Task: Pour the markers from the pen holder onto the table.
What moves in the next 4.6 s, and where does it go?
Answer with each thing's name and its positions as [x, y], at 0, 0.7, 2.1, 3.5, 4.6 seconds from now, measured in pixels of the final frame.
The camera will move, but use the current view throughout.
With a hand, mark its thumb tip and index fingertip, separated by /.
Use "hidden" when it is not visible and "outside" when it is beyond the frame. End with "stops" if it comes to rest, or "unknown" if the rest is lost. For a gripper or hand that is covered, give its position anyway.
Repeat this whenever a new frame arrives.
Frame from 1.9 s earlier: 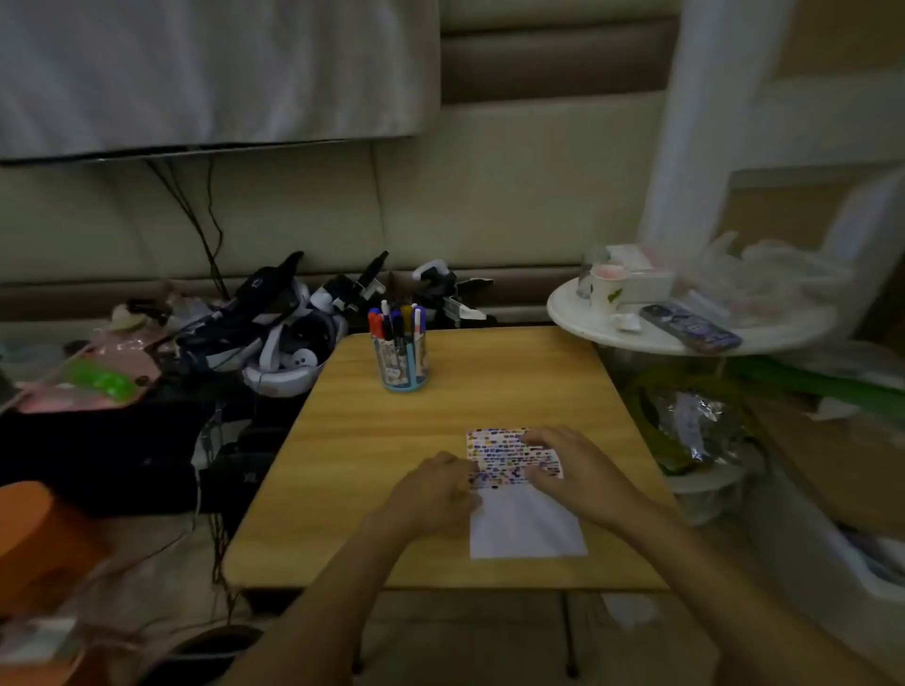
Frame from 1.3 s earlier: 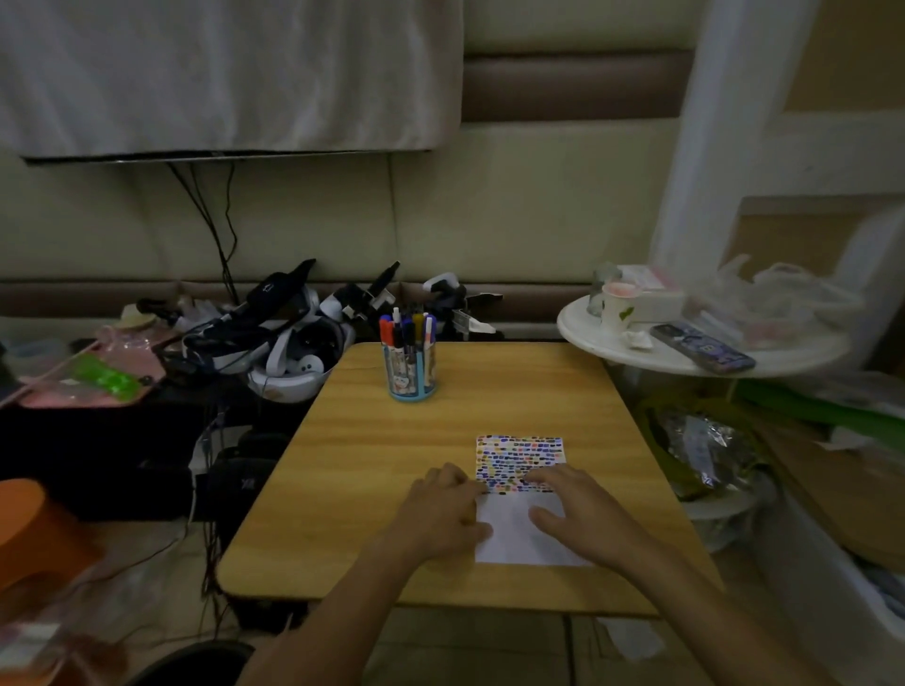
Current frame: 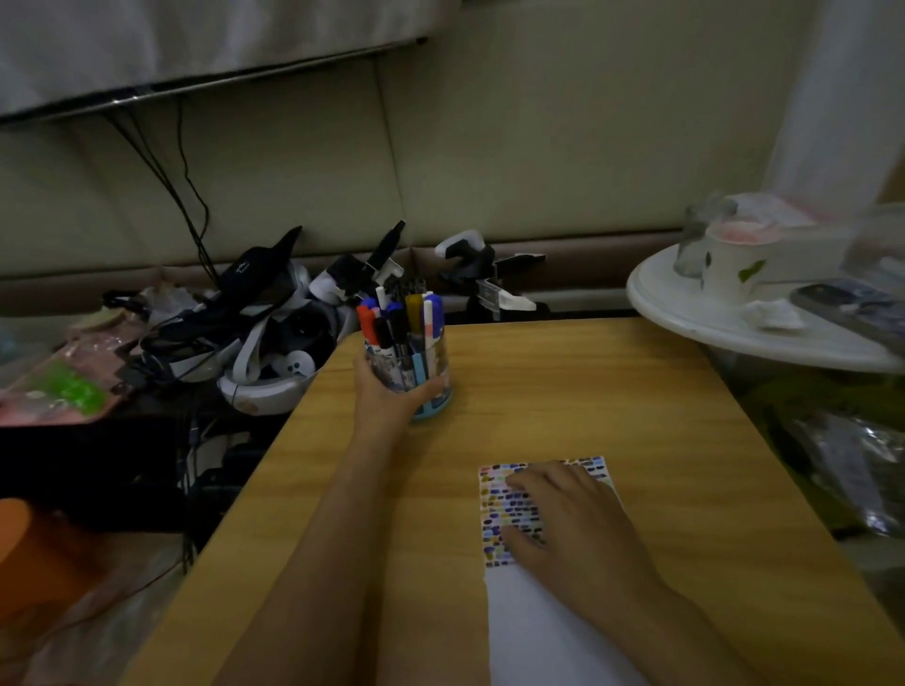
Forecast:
blue pen holder: [414, 378] [405, 458] [410, 438] [391, 444] [385, 425]
slim red-capped marker: hidden hidden [461, 439] [444, 447] [456, 433]
thick red-capped marker: [373, 341] [358, 415] [451, 411] [434, 418] [428, 405]
blue-capped marker with yellow label: hidden hidden [459, 396] [437, 404] [428, 391]
left hand: [445, 382]/[381, 339] [440, 478]/[387, 399] [435, 480]/[425, 380] [408, 489]/[386, 394] [403, 464]/[371, 365]
right hand: [502, 521]/[497, 471] [494, 542]/[498, 479] [500, 459]/[505, 442] [501, 472]/[501, 442] [509, 486]/[510, 435]

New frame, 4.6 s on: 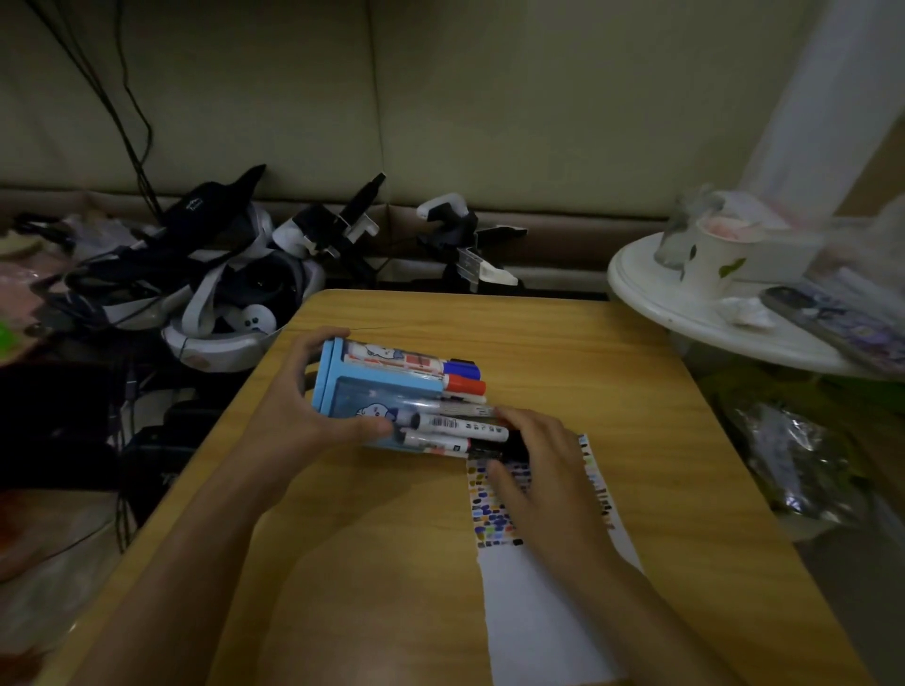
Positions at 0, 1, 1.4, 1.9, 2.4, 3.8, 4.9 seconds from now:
blue pen holder: [379, 396] [356, 392] [339, 389] [321, 385] [321, 391] [331, 379] [320, 386]
black-capped white marker: [452, 446] [449, 491] stops
black-capped marker with printed barrel: [467, 429] [487, 442] [465, 469] stops
blue-capped white marker: hidden [462, 430] [451, 455] stops
slim red-capped marker: [445, 407] [479, 405] [479, 404] [481, 400] [484, 381] [457, 392] [456, 394]
thick red-capped marker: [427, 378] [401, 368] [384, 365] [368, 359] [368, 365] [379, 354] [367, 361]
blue-capped marker with yellow label: [420, 362] [393, 354] [375, 351] [362, 345] [361, 353] [367, 340] [358, 348]
thin white pen with orange band: hidden hidden hidden [400, 432] [406, 435] [405, 438] [396, 451]
left hand: [391, 437]/[357, 329] [363, 423]/[327, 324] [345, 424]/[310, 324] [329, 418]/[292, 320] [338, 421]/[293, 324] [341, 410]/[299, 313] [326, 419]/[294, 320]
right hand: [489, 462]/[493, 411] [524, 446]/[518, 418] [514, 450]/[521, 411] [486, 459]/[512, 399] [477, 463]/[502, 385] [474, 407]/[467, 397] [463, 423]/[464, 405]

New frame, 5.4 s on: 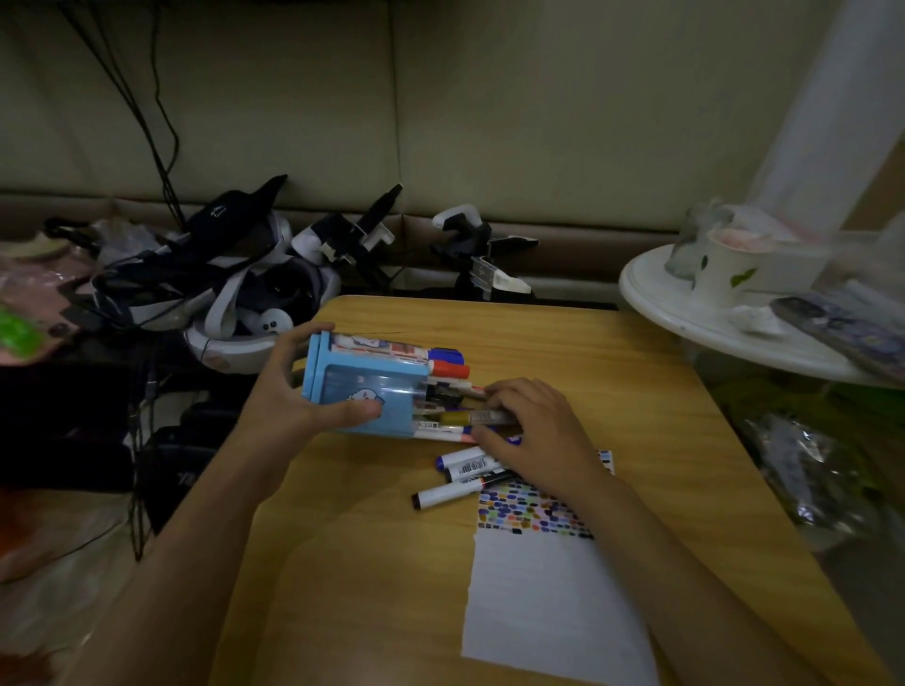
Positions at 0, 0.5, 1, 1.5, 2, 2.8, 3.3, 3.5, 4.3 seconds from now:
blue pen holder: [366, 385] [351, 388] [353, 387] [351, 391] [346, 392] [347, 399] [364, 400] [366, 399] [332, 398]
slim red-capped marker: [477, 390] [480, 386] [480, 383] [484, 380] [483, 378] [486, 377] stops
thick red-capped marker: [410, 364] [396, 365] [399, 367] [399, 370] [392, 374] [394, 382] [410, 382] [412, 382] [380, 380]
blue-capped marker with yellow label: [402, 351] [388, 352] [392, 354] [392, 357] [388, 362] [390, 370] [404, 368] [406, 368] [374, 368]
left hand: [385, 415]/[340, 322] [358, 419]/[327, 323] [361, 422]/[331, 324] [359, 423]/[332, 326] [361, 422]/[328, 323] [353, 438]/[333, 330] [380, 429]/[345, 332] [379, 428]/[347, 331] [339, 429]/[317, 330]
right hand: [473, 427]/[480, 409] [472, 424]/[484, 396] [470, 423]/[480, 383] [471, 423]/[483, 384] [478, 417]/[479, 381] [481, 412]/[482, 392] [485, 410]/[479, 380] [475, 412]/[475, 374] [470, 413]/[471, 373]

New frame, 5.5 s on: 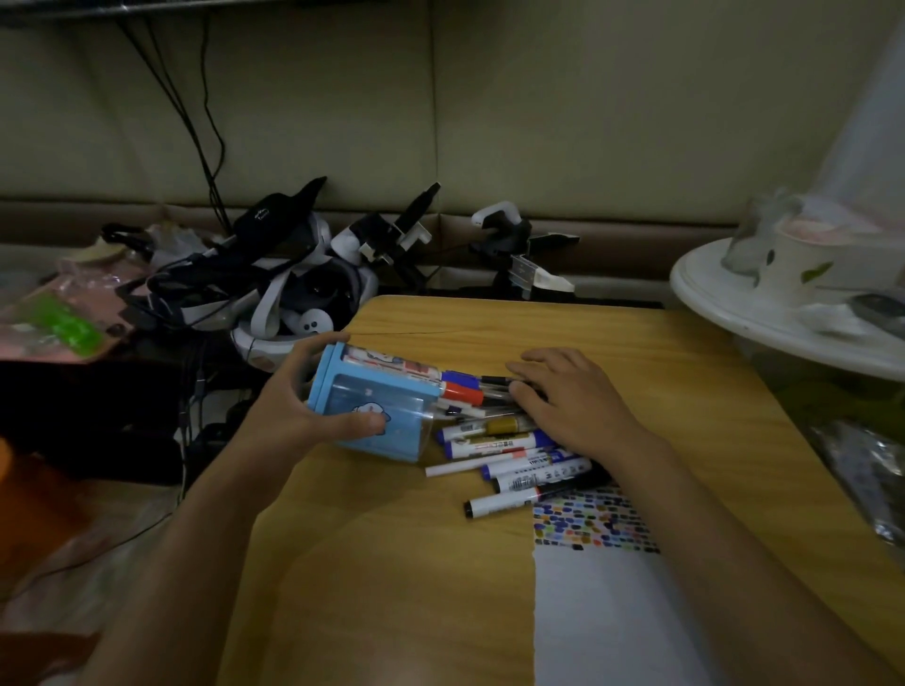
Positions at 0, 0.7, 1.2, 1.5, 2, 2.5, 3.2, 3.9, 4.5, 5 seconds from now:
blue pen holder: [373, 403] [366, 402] [367, 402] [368, 401] [372, 396] [362, 392] [363, 392] [364, 379] [374, 381] [383, 382]
slim red-capped marker: hidden [588, 394] [590, 383] [587, 381] [580, 377] [580, 377] [559, 377] [590, 380] stops
thick red-capped marker: [423, 382] [416, 383] [418, 382] [418, 382] [423, 377] [414, 369] [415, 367] [413, 352] [423, 354] [433, 355]
blue-capped marker with yellow label: [419, 369] [410, 371] [411, 369] [412, 368] [415, 362] [407, 355] [407, 353] [407, 339] [417, 341] [418, 343]
left hand: [378, 433]/[355, 335] [381, 431]/[347, 333] [373, 431]/[349, 332] [375, 433]/[350, 331] [379, 426]/[352, 328] [366, 419]/[341, 325] [370, 416]/[342, 326] [370, 403]/[341, 316] [380, 402]/[352, 316] [387, 403]/[359, 317]
right hand: [513, 379]/[508, 356] [505, 381]/[497, 365] [511, 376]/[507, 362] [520, 371]/[517, 356] [470, 359]/[457, 339] [490, 350]/[484, 324] [556, 368]/[545, 360] [478, 334]/[453, 324] [466, 382]/[465, 349] [463, 370]/[452, 330]

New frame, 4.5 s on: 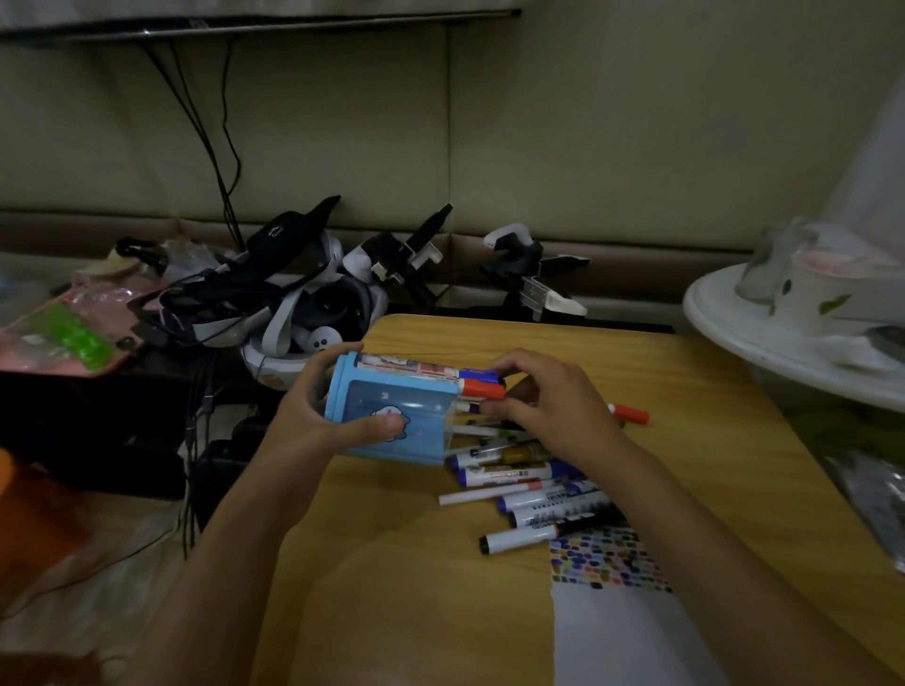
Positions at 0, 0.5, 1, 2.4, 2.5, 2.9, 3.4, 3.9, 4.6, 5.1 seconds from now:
blue pen holder: [392, 409] [401, 410] [378, 399] [406, 416] [407, 416] [421, 410] [419, 412] [408, 414] [385, 404] [382, 405]
thick red-capped marker: [441, 382] [451, 383] [491, 378] [512, 402] [513, 400] [522, 408] [577, 404] [585, 416] [575, 425] [582, 431]
blue-capped marker with yellow label: [436, 369] [438, 372] [422, 357] [468, 378] [472, 379] [474, 370] [521, 379] [527, 409] stops
left hand: [398, 432]/[370, 342] [406, 433]/[377, 343] [384, 412]/[355, 342] [410, 429]/[384, 360] [412, 428]/[385, 360] [425, 425]/[398, 355] [424, 424]/[397, 354] [414, 424]/[385, 359] [386, 410]/[369, 366] [381, 417]/[361, 356]
right hand: [482, 409]/[481, 375] [479, 397]/[468, 356] [526, 391]/[517, 356] [507, 410]/[502, 361] [512, 407]/[505, 361] [506, 418]/[510, 343] [548, 407]/[543, 366] [569, 428]/[547, 389] [559, 437]/[539, 389] [538, 417]/[532, 384]

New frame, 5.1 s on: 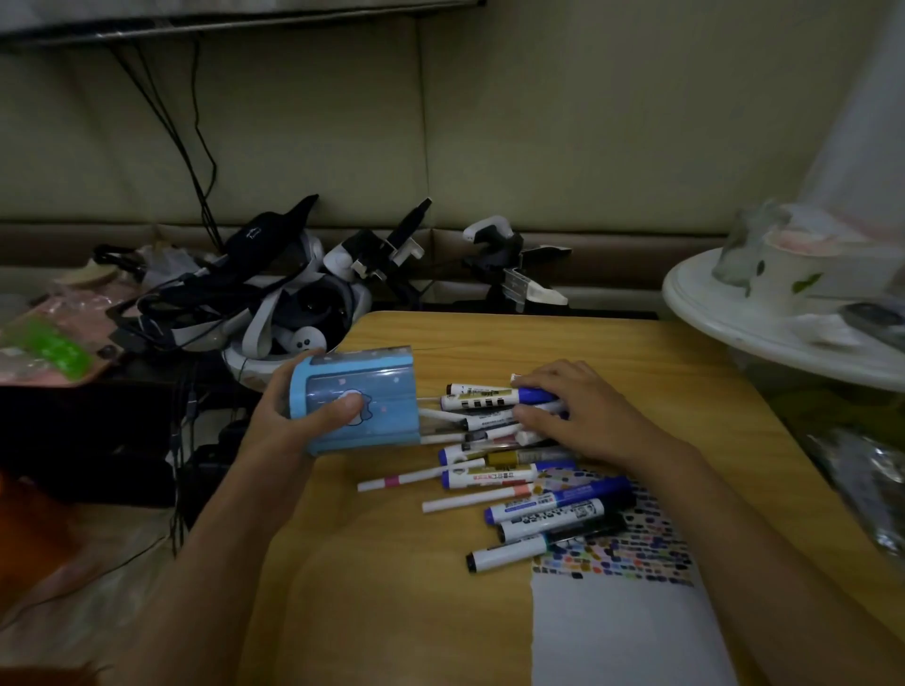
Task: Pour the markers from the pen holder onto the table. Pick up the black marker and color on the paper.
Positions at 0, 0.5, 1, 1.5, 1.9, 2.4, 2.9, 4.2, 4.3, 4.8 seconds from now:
blue pen holder: [355, 400] [327, 412] [325, 403] [337, 389] [329, 405] [340, 413] stops
paper with colored marks: [615, 581] [615, 581] [615, 581] [615, 581] [615, 581] [615, 581] [615, 581] [660, 643] [656, 643] [673, 667]
black-capped white marker: [544, 543] [544, 543] [544, 543] [544, 543] [544, 543] [544, 543] [544, 543] [578, 527] [578, 526] [587, 532]
left hand: [354, 413]/[336, 353] [328, 424]/[314, 363] [318, 408]/[310, 361] [346, 423]/[316, 346] [354, 432]/[306, 360] [350, 431]/[289, 349] [545, 584]/[572, 535] [547, 545]/[545, 516] [544, 542]/[542, 518] [554, 564]/[556, 548]
right hand: [516, 407]/[511, 375] [476, 407]/[466, 379] [361, 438]/[384, 325] [317, 409]/[358, 296] [319, 399]/[349, 306] [636, 586]/[622, 504] [663, 657]/[642, 566] [676, 685]/[651, 591] [666, 682]/[642, 589] [653, 681]/[652, 545]

